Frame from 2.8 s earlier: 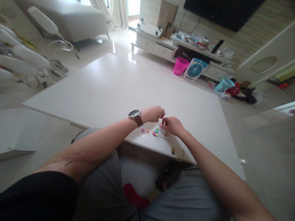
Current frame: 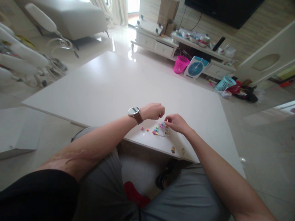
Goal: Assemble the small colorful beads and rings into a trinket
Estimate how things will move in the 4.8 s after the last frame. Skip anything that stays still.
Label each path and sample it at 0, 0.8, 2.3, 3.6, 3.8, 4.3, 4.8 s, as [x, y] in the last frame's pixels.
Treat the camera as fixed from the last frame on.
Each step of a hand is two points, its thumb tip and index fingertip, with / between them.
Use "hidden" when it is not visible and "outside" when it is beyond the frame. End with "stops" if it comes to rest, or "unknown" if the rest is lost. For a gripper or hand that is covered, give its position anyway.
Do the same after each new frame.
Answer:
pink bead: [142, 129] [142, 129] hidden [161, 122] [162, 124] [161, 125] hidden
left hand: [157, 116]/[160, 119] [147, 128]/[149, 129] [140, 130]/[143, 128] [160, 123]/[163, 119] [160, 125]/[164, 120] [157, 121]/[161, 119] [150, 129]/[151, 128]

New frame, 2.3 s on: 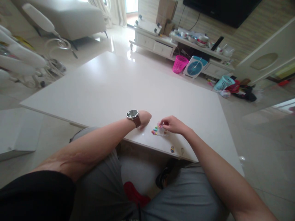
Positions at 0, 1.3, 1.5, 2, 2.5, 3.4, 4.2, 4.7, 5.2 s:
left hand: [139, 130]/[143, 128] [159, 123]/[163, 119] [160, 125]/[163, 120] [156, 121]/[161, 119] [150, 129]/[150, 128] [151, 133]/[150, 130] [147, 130]/[150, 130] [146, 129]/[148, 128] [146, 128]/[147, 127]
right hand: [163, 126]/[160, 127] [162, 124]/[161, 123] [163, 124]/[162, 124] [164, 125]/[162, 125] [165, 126]/[161, 127] [164, 125]/[162, 126] [164, 125]/[162, 126] [153, 132]/[153, 132] [152, 132]/[150, 135]

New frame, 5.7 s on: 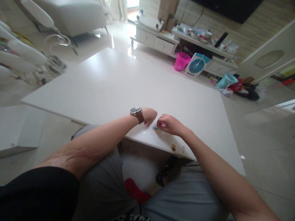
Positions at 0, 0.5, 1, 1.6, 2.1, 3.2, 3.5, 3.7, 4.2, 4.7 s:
left hand: [147, 126]/[149, 125] [146, 126]/[149, 126] [147, 126]/[149, 125] [146, 126]/[149, 125] [146, 126]/[149, 125] [149, 125]/[151, 125] [160, 126]/[161, 126] [162, 128]/[162, 127] [162, 128]/[162, 127] [156, 118]/[158, 119]
right hand: [159, 127]/[159, 128] [164, 128]/[163, 130] [163, 129]/[160, 130] [163, 127]/[164, 129] [161, 126]/[163, 128] [163, 126]/[164, 127] [169, 120]/[170, 122] [168, 120]/[170, 122] [168, 120]/[169, 123] [161, 129]/[161, 129]

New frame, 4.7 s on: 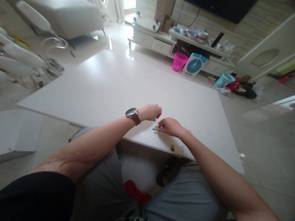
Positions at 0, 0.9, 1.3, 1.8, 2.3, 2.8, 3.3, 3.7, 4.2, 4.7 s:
left hand: [154, 119]/[157, 119] [155, 118]/[158, 118] [154, 118]/[157, 118] [152, 126]/[153, 125] [152, 128]/[152, 127] [151, 128]/[153, 127] [151, 127]/[154, 126] [152, 127]/[154, 125] [151, 126]/[153, 125] [148, 126]/[151, 125]

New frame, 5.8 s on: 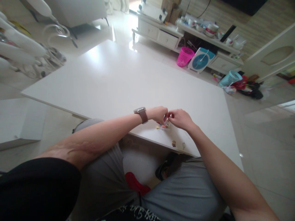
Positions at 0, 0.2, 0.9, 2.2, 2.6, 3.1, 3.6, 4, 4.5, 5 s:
yellow bead: [158, 128] [158, 128] [158, 128] [158, 128] [158, 128] [157, 127] [157, 126] [164, 120] hidden hidden
left hand: [162, 123]/[163, 123] [163, 124]/[164, 123] [163, 123]/[164, 121] [155, 120]/[157, 120] [162, 122]/[164, 123] [157, 127]/[154, 125] [154, 126]/[153, 126] [162, 123]/[162, 123] [160, 120]/[162, 121] [159, 119]/[161, 120]
right hand: [170, 117]/[167, 119] [169, 117]/[167, 118] [170, 118]/[167, 118] [165, 123]/[165, 125] [168, 119]/[167, 119] [165, 127]/[164, 127] [166, 123]/[166, 125] [166, 122]/[166, 123] [165, 126]/[163, 125] [164, 126]/[163, 124]

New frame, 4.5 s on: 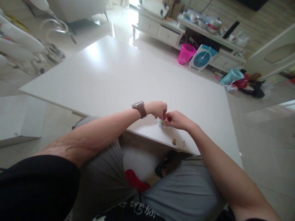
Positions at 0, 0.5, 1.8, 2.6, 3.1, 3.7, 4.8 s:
small clear plastic box: [163, 123] [163, 123] [163, 123] [168, 120] stops
clear plastic lid: hidden hidden hidden [186, 121] [179, 113] [172, 118] [172, 118]
left hand: [161, 118]/[162, 119] [159, 118]/[162, 118] [159, 116]/[161, 117] [162, 124]/[169, 113] [177, 124]/[188, 109] [168, 124]/[172, 113] [163, 126]/[163, 117]
right hand: [165, 124]/[163, 123] [164, 124]/[163, 122] [171, 117]/[170, 117] [185, 128]/[185, 116] [185, 115]/[180, 106] [169, 125]/[169, 111] [173, 123]/[170, 111]

